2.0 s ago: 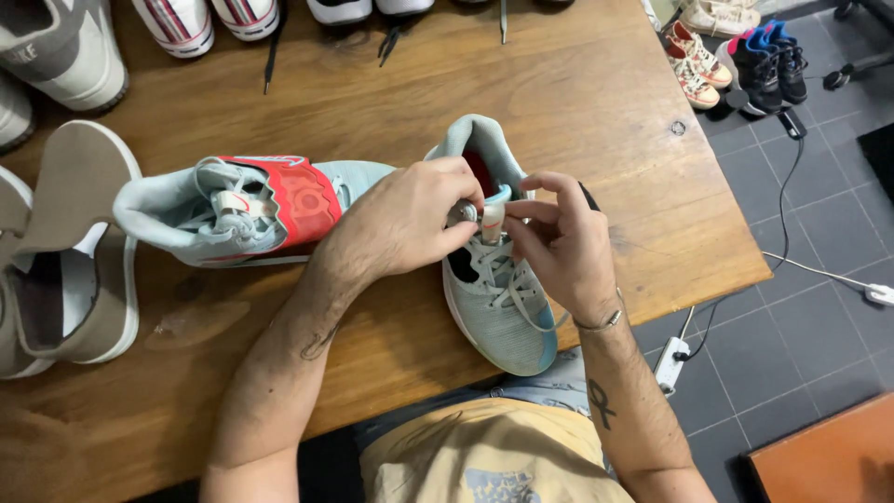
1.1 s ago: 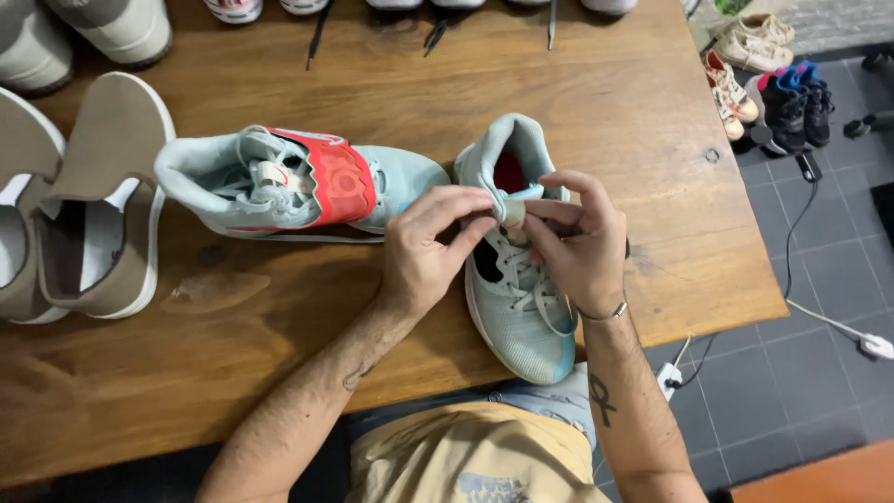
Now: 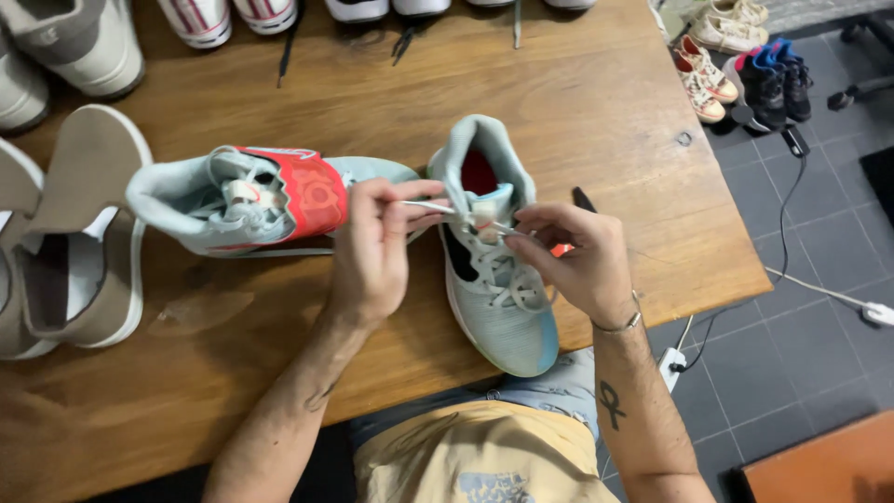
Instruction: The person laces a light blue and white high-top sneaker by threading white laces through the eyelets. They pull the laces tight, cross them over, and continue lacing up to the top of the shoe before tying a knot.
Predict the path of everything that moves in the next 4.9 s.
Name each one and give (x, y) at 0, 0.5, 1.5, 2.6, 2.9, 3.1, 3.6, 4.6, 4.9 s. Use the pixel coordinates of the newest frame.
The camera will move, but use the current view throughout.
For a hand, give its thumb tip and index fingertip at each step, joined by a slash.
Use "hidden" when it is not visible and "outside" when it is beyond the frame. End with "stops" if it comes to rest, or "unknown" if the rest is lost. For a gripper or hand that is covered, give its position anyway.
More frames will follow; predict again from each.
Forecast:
white shoelace: (482, 229) (450, 217) (500, 235) (494, 229) (490, 228) (490, 228) (491, 225) (466, 221) (462, 220)
left hand: (395, 203)/(405, 200) (229, 210)/(224, 207) (479, 231)/(465, 218) (461, 209)/(435, 227) (457, 212)/(427, 230) (456, 213)/(428, 228) (454, 209)/(435, 223) (436, 187)/(415, 193) (460, 237)/(455, 222)
right hand: (513, 238)/(519, 215) (531, 188)/(516, 188) (524, 229)/(518, 196) (524, 217)/(518, 176) (522, 207)/(517, 181) (522, 204)/(519, 182) (521, 206)/(518, 181) (532, 212)/(527, 174) (566, 248)/(574, 221)

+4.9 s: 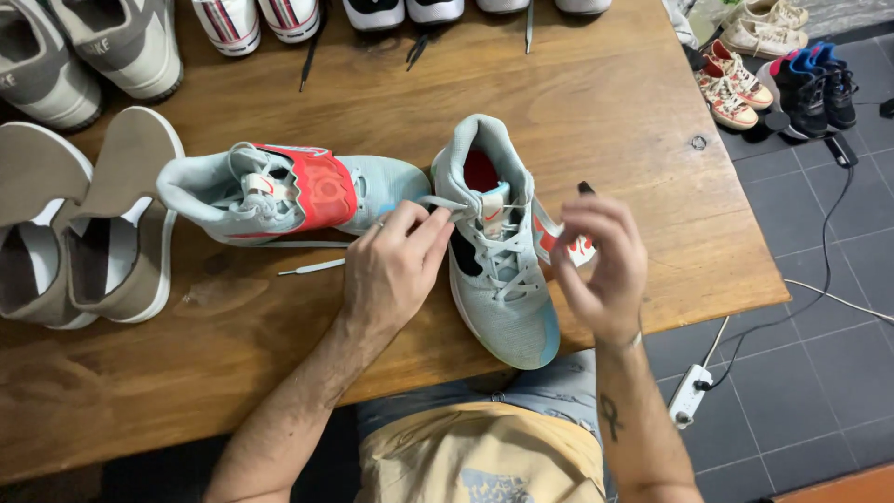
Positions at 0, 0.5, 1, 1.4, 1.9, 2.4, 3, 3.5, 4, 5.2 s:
white shoelace: (454, 212) (462, 247) (475, 271) (482, 271) (492, 273) (462, 325) (456, 334) (420, 336) (430, 325) (437, 280)
left hand: (452, 229)/(448, 214) (470, 272)/(449, 289) outside/(529, 483) (513, 332)/(525, 311) (550, 349)/(522, 342) (455, 352)/(437, 346) (477, 420)/(455, 403) (413, 371)/(397, 373) (417, 376)/(418, 342) (515, 375)/(511, 372)
right hand: (554, 241)/(561, 214) (487, 342)/(475, 314) (477, 284)/(464, 280) (527, 343)/(509, 356) (568, 358)/(554, 370) (614, 366)/(599, 377) (646, 365)/(640, 381) (637, 388)/(639, 386) (579, 377)/(572, 368) (516, 375)/(518, 370)

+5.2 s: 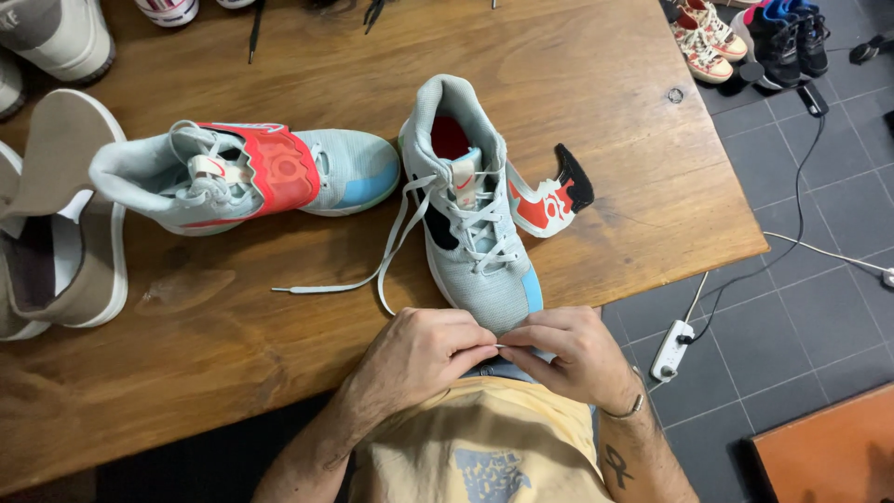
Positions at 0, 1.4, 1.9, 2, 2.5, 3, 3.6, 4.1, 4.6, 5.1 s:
white shoelace: (412, 258) (414, 255) (408, 252) (410, 251) (425, 231) (424, 219) (467, 221) (475, 213) (477, 212) (496, 187)
left hand: (498, 349)/(495, 347) (496, 335)/(495, 337) (495, 320)/(494, 320) (495, 320)/(493, 319) (485, 283)/(494, 280) (425, 209)/(425, 214) (459, 188)/(465, 194) (468, 186)/(470, 189) (470, 186)/(470, 190) (498, 169)/(508, 152)
right hand: (500, 350)/(502, 344) (502, 337)/(501, 336) (503, 322)/(500, 320) (503, 321)/(500, 318) (494, 279)/(491, 275) (465, 188)/(462, 187) (491, 193)/(486, 192) (495, 175)/(489, 169) (498, 181)/(494, 174) (538, 161)/(528, 158)

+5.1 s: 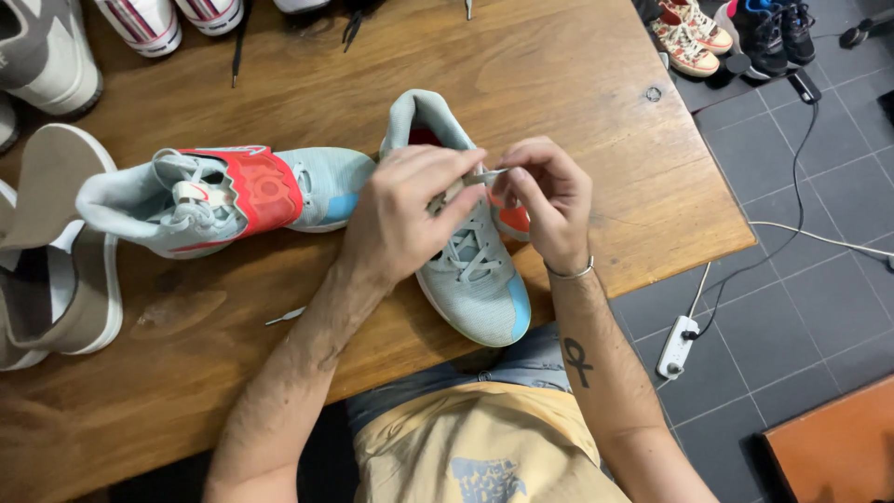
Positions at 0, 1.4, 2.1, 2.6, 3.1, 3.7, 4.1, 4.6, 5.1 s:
white shoelace: (478, 193) (469, 216) (468, 226) (463, 220) (471, 207) (478, 205) (477, 206) (453, 215) (448, 215)
left hand: (477, 175)/(485, 159) (465, 159)/(447, 176) (474, 168)/(471, 173) (471, 160)/(471, 173) (454, 152)/(441, 170) (473, 189)/(459, 187) (455, 210)/(459, 182) (431, 267)/(416, 252) (438, 260)/(435, 269)
right hand: (519, 165)/(509, 163) (485, 164)/(485, 147) (482, 169)/(483, 151) (505, 153)/(496, 156) (537, 140)/(538, 130) (515, 149)/(508, 147) (516, 145)/(512, 143) (508, 150)/(506, 146) (529, 141)/(524, 142)

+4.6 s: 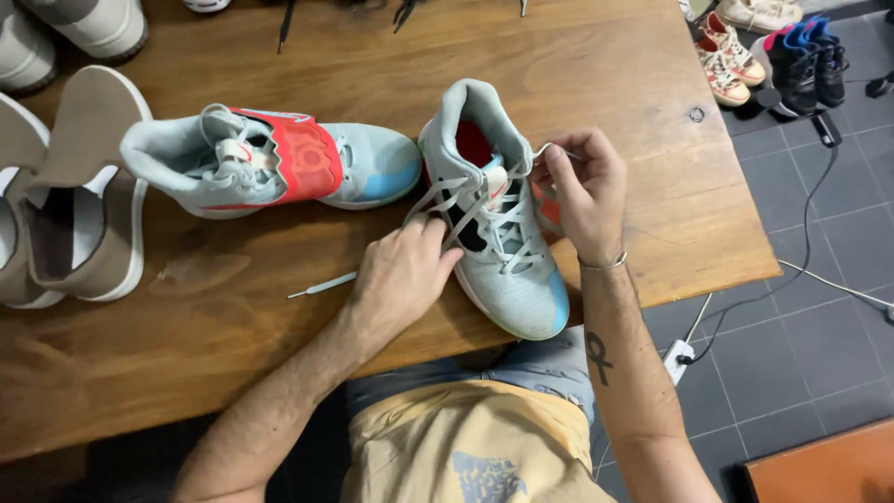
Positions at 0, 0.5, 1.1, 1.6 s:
white shoelace: (486, 207) (486, 205) (547, 153) (552, 164)
left hand: (457, 257)/(443, 240) (473, 249)/(469, 257) (468, 210)/(509, 182) (501, 203)/(503, 150)
right hand: (551, 149)/(548, 145) (575, 142)/(569, 142) (777, 44)/(769, 47) (693, 64)/(706, 43)

